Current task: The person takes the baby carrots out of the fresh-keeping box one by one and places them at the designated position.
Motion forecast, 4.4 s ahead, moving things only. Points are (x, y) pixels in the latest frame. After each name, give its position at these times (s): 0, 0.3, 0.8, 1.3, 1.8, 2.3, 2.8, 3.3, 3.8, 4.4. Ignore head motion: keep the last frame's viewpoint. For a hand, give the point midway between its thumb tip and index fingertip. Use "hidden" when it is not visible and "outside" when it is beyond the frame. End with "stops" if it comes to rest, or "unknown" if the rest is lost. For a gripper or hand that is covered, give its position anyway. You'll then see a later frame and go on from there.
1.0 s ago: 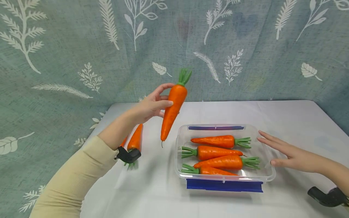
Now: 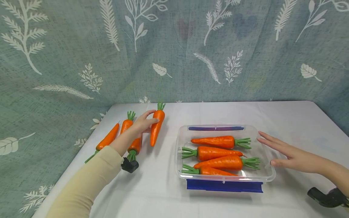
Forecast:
orange carrot with green top: (156, 125) (155, 130) stops
left hand: (151, 115) (149, 120) (148, 122) (146, 122) (144, 123) (142, 114) (158, 110) (178, 107) (204, 111) (229, 120)

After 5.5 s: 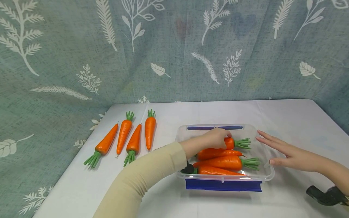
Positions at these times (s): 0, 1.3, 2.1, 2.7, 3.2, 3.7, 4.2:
orange carrot with green top: (226, 143) (226, 143) (210, 124) (182, 118) (143, 126) (114, 142) (100, 161)
left hand: (223, 142) (224, 144) (217, 119) (187, 107) (149, 113) (115, 126) (102, 145)

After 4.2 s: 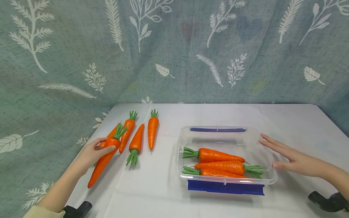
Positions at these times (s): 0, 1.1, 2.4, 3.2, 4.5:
orange carrot with green top: (105, 159) (97, 176) (97, 171) stops
left hand: (106, 144) (98, 159) (94, 144) (128, 112) (220, 125)

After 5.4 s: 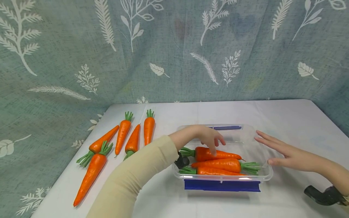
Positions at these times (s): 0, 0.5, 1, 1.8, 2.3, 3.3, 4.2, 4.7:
orange carrot with green top: (212, 155) (212, 155) (213, 154) (217, 132) (194, 119) (128, 139) (106, 165) (104, 174)
left hand: (214, 151) (209, 156) (210, 155) (213, 132) (190, 118) (125, 136) (103, 160) (103, 168)

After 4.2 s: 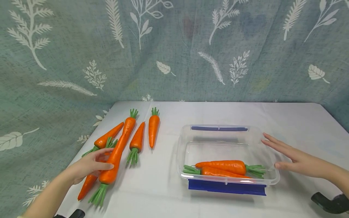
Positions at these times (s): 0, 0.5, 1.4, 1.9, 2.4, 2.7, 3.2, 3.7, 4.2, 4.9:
orange carrot with green top: (113, 162) (112, 170) (112, 172) (112, 173) (116, 170) stops
left hand: (108, 157) (108, 164) (108, 164) (108, 165) (107, 161) (107, 154) (124, 137) (151, 126) (188, 125) (219, 133)

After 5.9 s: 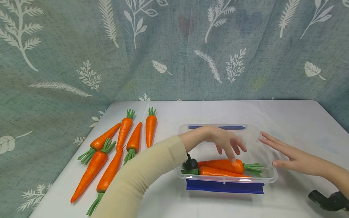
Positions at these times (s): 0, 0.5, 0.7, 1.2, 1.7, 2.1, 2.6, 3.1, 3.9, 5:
orange carrot with green top: (226, 166) (225, 166) (225, 167) (224, 166) (222, 156) (223, 146) (211, 137) (181, 140) (146, 155) (137, 173)
left hand: (234, 157) (230, 166) (229, 167) (229, 167) (228, 158) (231, 144) (217, 131) (186, 125) (144, 136) (134, 155)

